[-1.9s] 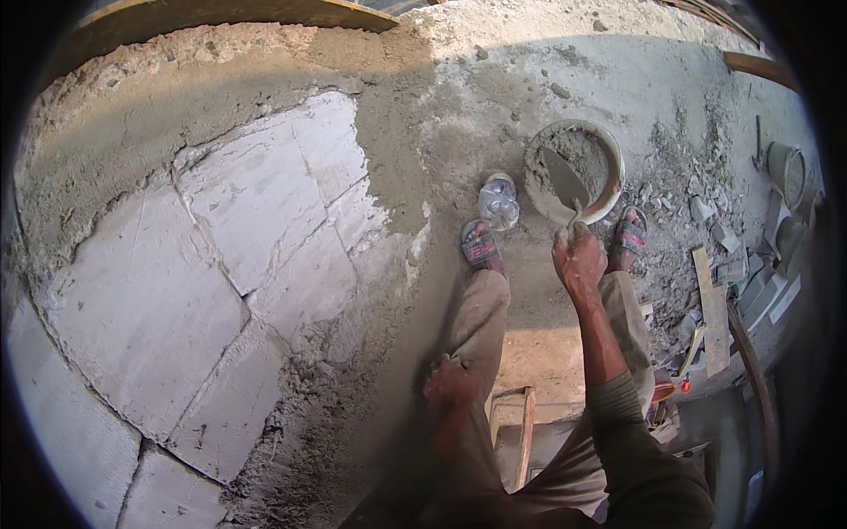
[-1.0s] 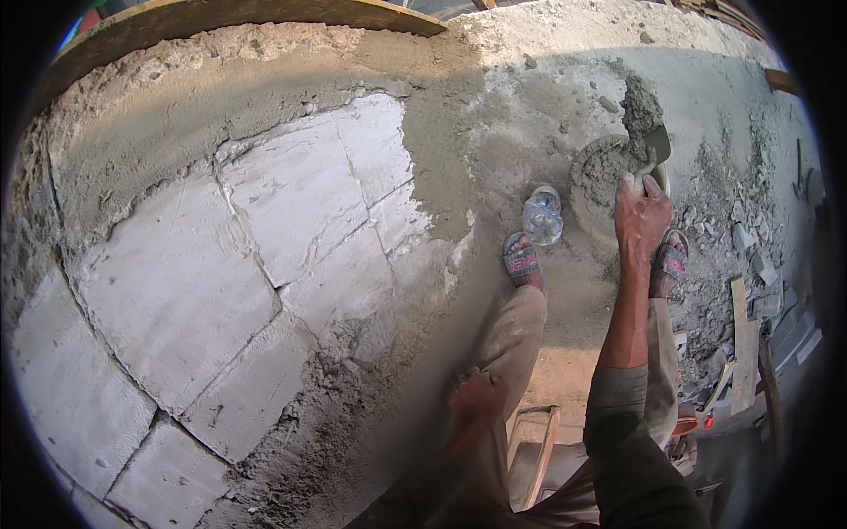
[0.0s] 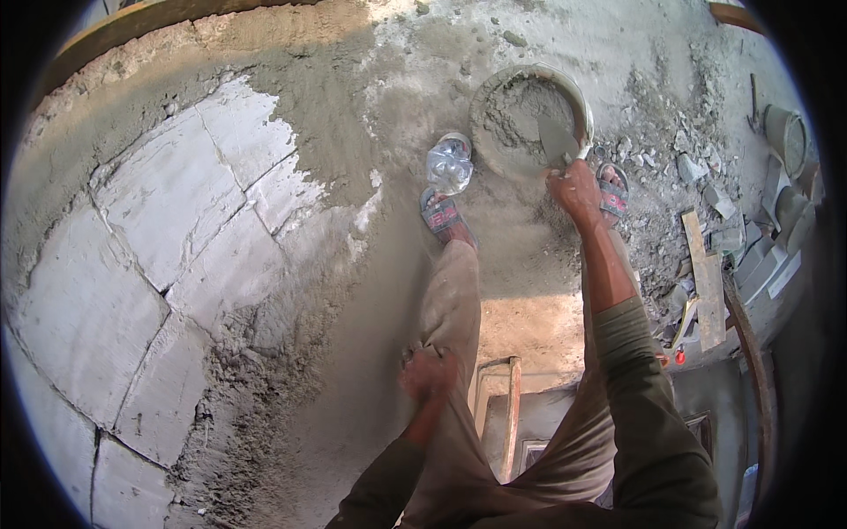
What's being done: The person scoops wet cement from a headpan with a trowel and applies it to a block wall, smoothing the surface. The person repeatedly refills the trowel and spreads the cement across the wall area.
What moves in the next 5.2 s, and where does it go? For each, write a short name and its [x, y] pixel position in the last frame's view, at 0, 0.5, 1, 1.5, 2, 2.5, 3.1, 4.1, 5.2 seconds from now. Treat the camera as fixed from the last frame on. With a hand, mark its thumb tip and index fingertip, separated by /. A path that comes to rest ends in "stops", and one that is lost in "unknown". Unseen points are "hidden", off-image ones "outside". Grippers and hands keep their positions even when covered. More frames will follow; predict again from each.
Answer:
metal pointed trowel: [557, 143] [560, 153] [540, 184] [556, 168] [506, 194] [453, 189] [451, 205] [544, 131] [518, 209]
left hand: [441, 348]/[417, 346] [465, 348]/[432, 339] [456, 358]/[433, 347] [449, 367]/[428, 355] [452, 366]/[432, 353] [450, 370]/[430, 360] [455, 372]/[438, 362] [454, 370]/[436, 358] [453, 366]/[432, 353]
right hand: [548, 166]/[555, 171] [559, 193]/[564, 195] [497, 214]/[507, 222] [551, 211]/[561, 215] [512, 225]/[521, 239] [433, 224]/[443, 229] [453, 241]/[460, 239] [553, 158]/[566, 160] [481, 239]/[489, 247]

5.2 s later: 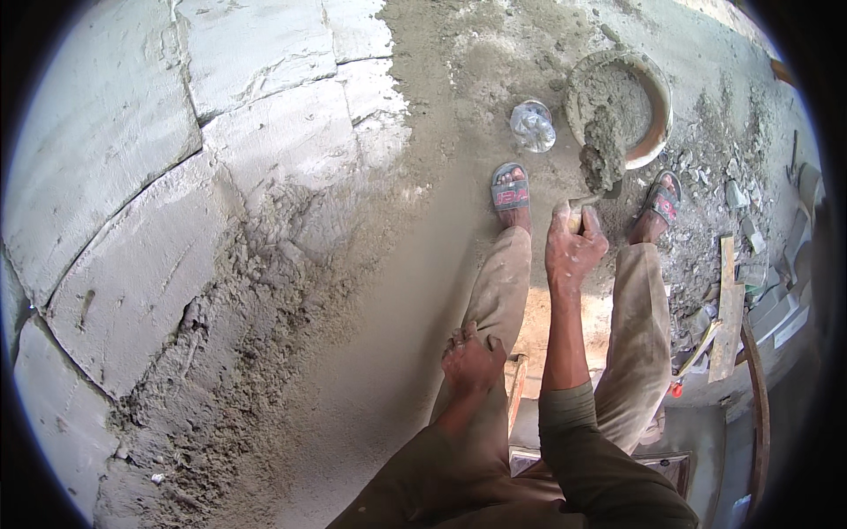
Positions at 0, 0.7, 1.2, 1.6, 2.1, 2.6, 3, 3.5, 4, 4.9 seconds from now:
metal pointed trowel: [602, 179] [507, 157] [452, 214] [514, 129] [629, 150] [619, 140] [583, 139] [621, 137] [636, 139] [634, 215]
left hand: [491, 340]/[468, 323] [492, 341]/[473, 324] [486, 341]/[464, 326] [487, 342]/[464, 328] [487, 347]/[465, 331] [495, 341]/[470, 324] [487, 333]/[465, 316] [492, 343]/[466, 329] [518, 336]/[490, 322] [504, 359]/[482, 339]
right hand: [561, 199]/[562, 213] [500, 190]/[500, 195] [462, 254]/[461, 261] [491, 164]/[502, 168] [620, 190]/[624, 198] [622, 167]/[622, 184] [537, 165]/[550, 177] [622, 181]/[627, 187] [642, 170]/[647, 184] [592, 246]/[594, 259]

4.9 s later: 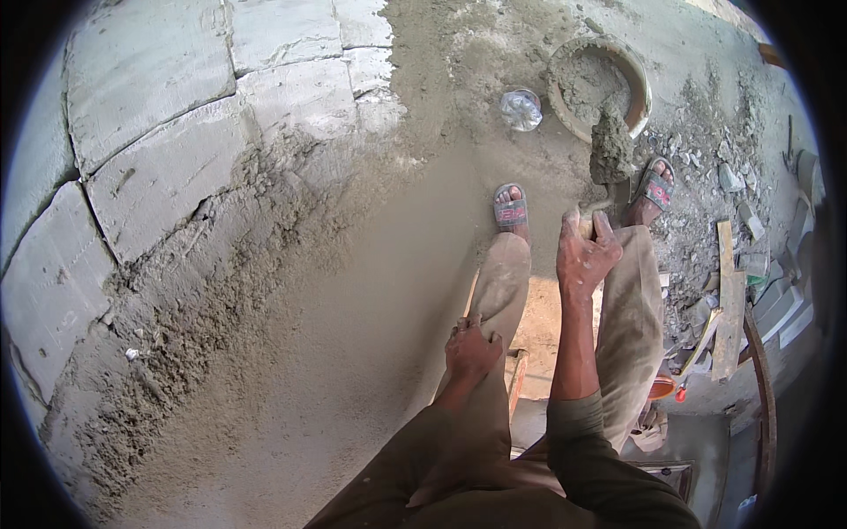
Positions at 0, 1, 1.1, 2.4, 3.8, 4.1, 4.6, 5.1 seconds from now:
metal pointed trowel: [613, 179] [458, 142] [455, 157] [646, 90] [603, 110] [600, 103] [610, 117] [641, 179]
left hand: [496, 331]/[475, 312] [471, 327]/[452, 314] [473, 328]/[455, 315] [486, 337]/[470, 322] [487, 334]/[469, 320] [485, 328]/[467, 317] [494, 323]/[474, 311] [484, 328]/[465, 310]
right hand: [574, 208]/[577, 222] [458, 175]/[469, 171] [457, 194]/[468, 190] [641, 120]/[649, 119] [621, 145]/[624, 155] [614, 133]/[619, 129] [609, 135]/[610, 151] [591, 202]/[591, 211]

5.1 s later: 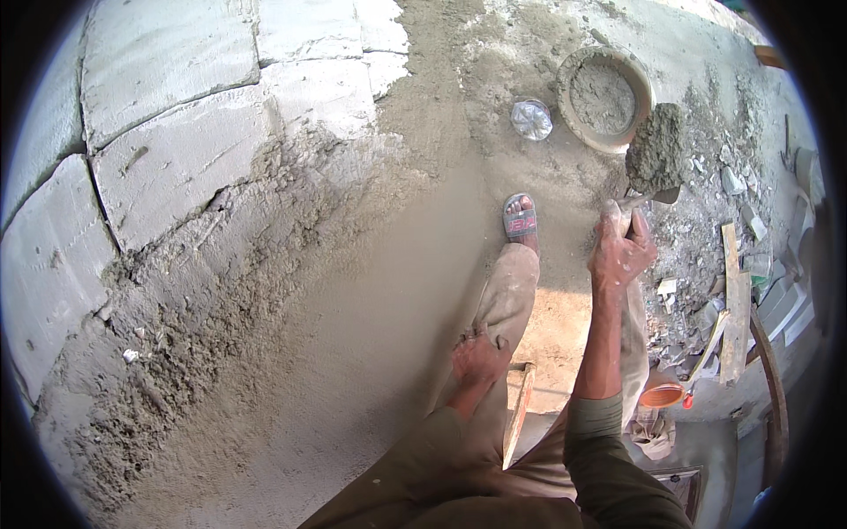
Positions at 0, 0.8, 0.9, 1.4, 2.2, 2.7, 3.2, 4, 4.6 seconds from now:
metal pointed trowel: [658, 183] [635, 87] [619, 109] [642, 108] [627, 105] [610, 136] [628, 17] [633, 103] [578, 104]
left hand: [500, 339]/[479, 321] [503, 344]/[484, 332] [505, 342]/[486, 332] [503, 338]/[481, 321] [499, 337]/[479, 326] [504, 330]/[482, 318] [496, 321]/[475, 311] [503, 326]/[483, 316] [516, 313]/[483, 295]
right hand: [611, 206]/[610, 215] [633, 111]/[635, 113] [609, 127]/[614, 126] [635, 139]/[629, 150] [637, 138]/[640, 143] [620, 159]/[625, 172] [574, 19]/[581, 35] [612, 123]/[620, 122] [587, 148]/[593, 157]

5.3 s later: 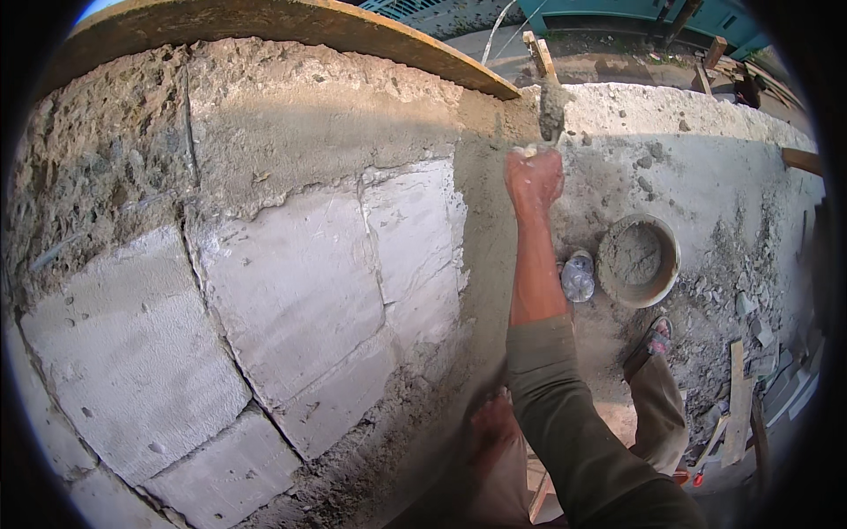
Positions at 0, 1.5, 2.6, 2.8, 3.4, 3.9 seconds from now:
metal pointed trowel: [552, 128] [602, 246] [624, 277] [636, 245] [590, 228] [493, 164]
right hand: [518, 155]/[531, 161] [598, 277]/[598, 288] [626, 313]/[634, 311] [627, 280]/[635, 275] [589, 264]/[591, 269] [486, 206]/[495, 211]

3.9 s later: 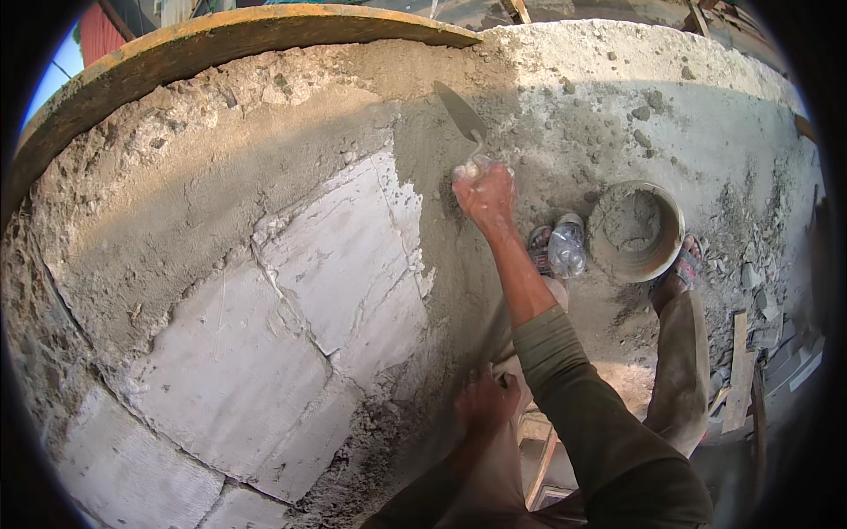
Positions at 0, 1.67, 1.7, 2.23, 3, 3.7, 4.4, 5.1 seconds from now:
metal pointed trowel: [464, 119] [662, 269] [664, 275] [683, 271] [679, 337] [613, 198] [597, 363] [587, 359]
round cement bucket with wire handle: [635, 231] [635, 231] [635, 231] [675, 270] [658, 333] [530, 383] [570, 409] [561, 379]
left hand: [508, 379]/[485, 369] [597, 261]/[566, 233] [606, 237]/[571, 209] [659, 286]/[645, 262] [609, 375]/[605, 368] [520, 419]/[517, 416] [550, 430]/[543, 427] [539, 410]/[534, 402]
right hand: [460, 173]/[472, 176] [672, 317]/[674, 310] [670, 322]/[672, 314] [689, 291]/[693, 286] [680, 384]/[684, 381] [578, 235]/[595, 232] [619, 414]/[624, 410] [600, 396]/[604, 402]

